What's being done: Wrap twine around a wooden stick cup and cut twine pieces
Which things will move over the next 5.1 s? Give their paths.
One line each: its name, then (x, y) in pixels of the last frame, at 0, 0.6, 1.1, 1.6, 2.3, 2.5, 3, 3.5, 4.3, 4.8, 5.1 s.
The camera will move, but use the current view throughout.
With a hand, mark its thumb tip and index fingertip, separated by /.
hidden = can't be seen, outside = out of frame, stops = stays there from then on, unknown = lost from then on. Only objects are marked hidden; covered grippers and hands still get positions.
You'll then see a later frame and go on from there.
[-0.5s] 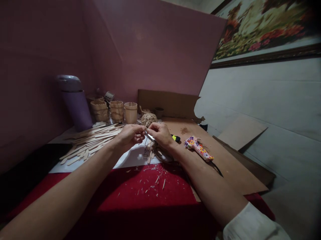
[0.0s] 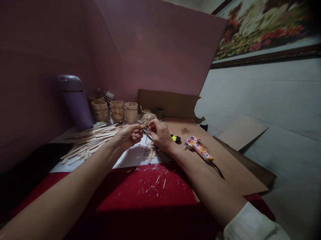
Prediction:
left hand: (145, 128)/(143, 128) (148, 129)/(147, 130) (150, 128)/(147, 130) (147, 127)/(140, 130) (151, 131)/(148, 133) (151, 134)/(148, 136) (151, 135)/(147, 137) (147, 131)/(141, 133) (147, 128)/(141, 129) (149, 130)/(141, 132) (150, 128)/(147, 132)
right hand: (149, 132)/(148, 128) (148, 125)/(149, 129) (149, 122)/(150, 128) (168, 114)/(161, 125) (152, 127)/(149, 127) (154, 126)/(150, 126) (152, 128)/(150, 128) (150, 131)/(149, 131) (154, 131)/(149, 131) (145, 125)/(146, 133) (148, 124)/(149, 132)

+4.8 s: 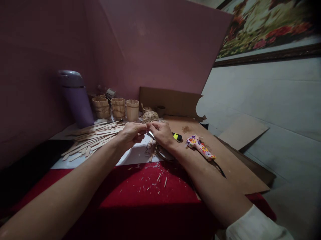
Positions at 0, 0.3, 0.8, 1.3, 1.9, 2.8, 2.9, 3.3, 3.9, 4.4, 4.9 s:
length of jute twine: (148, 126) (150, 125) (153, 123) (156, 122) (157, 120) (155, 120) (153, 120) (152, 127) (152, 124) stops
left hand: (150, 128)/(143, 129) (152, 126)/(148, 130) (151, 123)/(152, 131) (154, 127)/(154, 127) (151, 127)/(151, 124) (142, 120)/(145, 116) (145, 121)/(148, 118) (155, 129)/(153, 131) (153, 126)/(150, 130) stops
right hand: (147, 123)/(147, 131) (149, 122)/(150, 130) (156, 115)/(154, 122) (159, 114)/(157, 119) (162, 114)/(159, 119) (159, 118)/(157, 121) (156, 119)/(155, 123) (152, 122)/(151, 127) stops

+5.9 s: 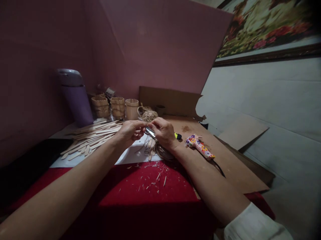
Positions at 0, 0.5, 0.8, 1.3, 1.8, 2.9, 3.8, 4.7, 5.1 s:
left hand: (148, 125)/(147, 126) (148, 126)/(145, 127) (147, 124)/(146, 127) (151, 127)/(148, 128) (152, 127)/(150, 130) (151, 131)/(149, 132) (150, 127)/(147, 129) (148, 125)/(146, 126) (145, 123)/(143, 124)
right hand: (148, 125)/(150, 128) (147, 127)/(149, 132) (150, 125)/(150, 130) (150, 126)/(149, 129) (151, 123)/(153, 127) (152, 122)/(154, 125) (151, 126)/(149, 127) (151, 130)/(146, 123) (153, 129)/(151, 131)

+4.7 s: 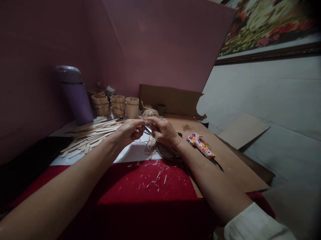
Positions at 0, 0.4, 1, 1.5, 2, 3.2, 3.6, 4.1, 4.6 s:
length of jute twine: (147, 121) (147, 122) (148, 123) (149, 123) (149, 123) (149, 123) (150, 123) (152, 123) (154, 125)
right hand: (152, 128)/(146, 122) (154, 128)/(151, 129) (146, 123)/(150, 130) (148, 120)/(149, 126) (149, 121)/(151, 123) (150, 125)/(151, 126) (150, 123)/(150, 126) (150, 120)/(152, 126) (166, 115)/(163, 122)

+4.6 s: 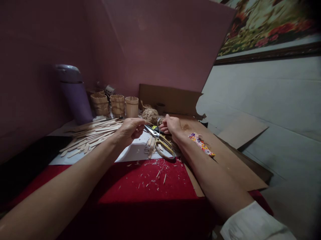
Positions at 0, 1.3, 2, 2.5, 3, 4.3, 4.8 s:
length of jute twine: (153, 125) (148, 121) (149, 122) (148, 122) (148, 123) (150, 122) (149, 125)
left hand: (149, 123)/(145, 125) (149, 122)/(145, 124) (148, 122)/(140, 123) (147, 121)/(138, 123) (149, 126)/(148, 126) (152, 125)/(147, 127) (149, 131)/(149, 129)
right hand: (166, 115)/(163, 122) (158, 123)/(149, 123) (154, 121)/(153, 123) (152, 124)/(150, 126) (150, 124)/(151, 126) (153, 120)/(152, 120) (151, 125)/(149, 126)

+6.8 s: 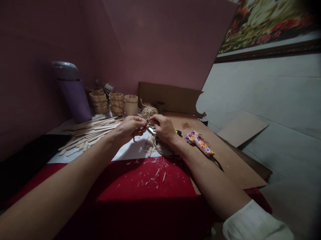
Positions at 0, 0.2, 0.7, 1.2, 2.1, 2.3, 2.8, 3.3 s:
right hand: (152, 122)/(148, 123) (152, 123)/(148, 123) (152, 121)/(150, 121) (151, 122)/(149, 122) (153, 124)/(149, 125) (154, 123)/(150, 123) (150, 124)/(149, 123) (147, 127)/(147, 128)

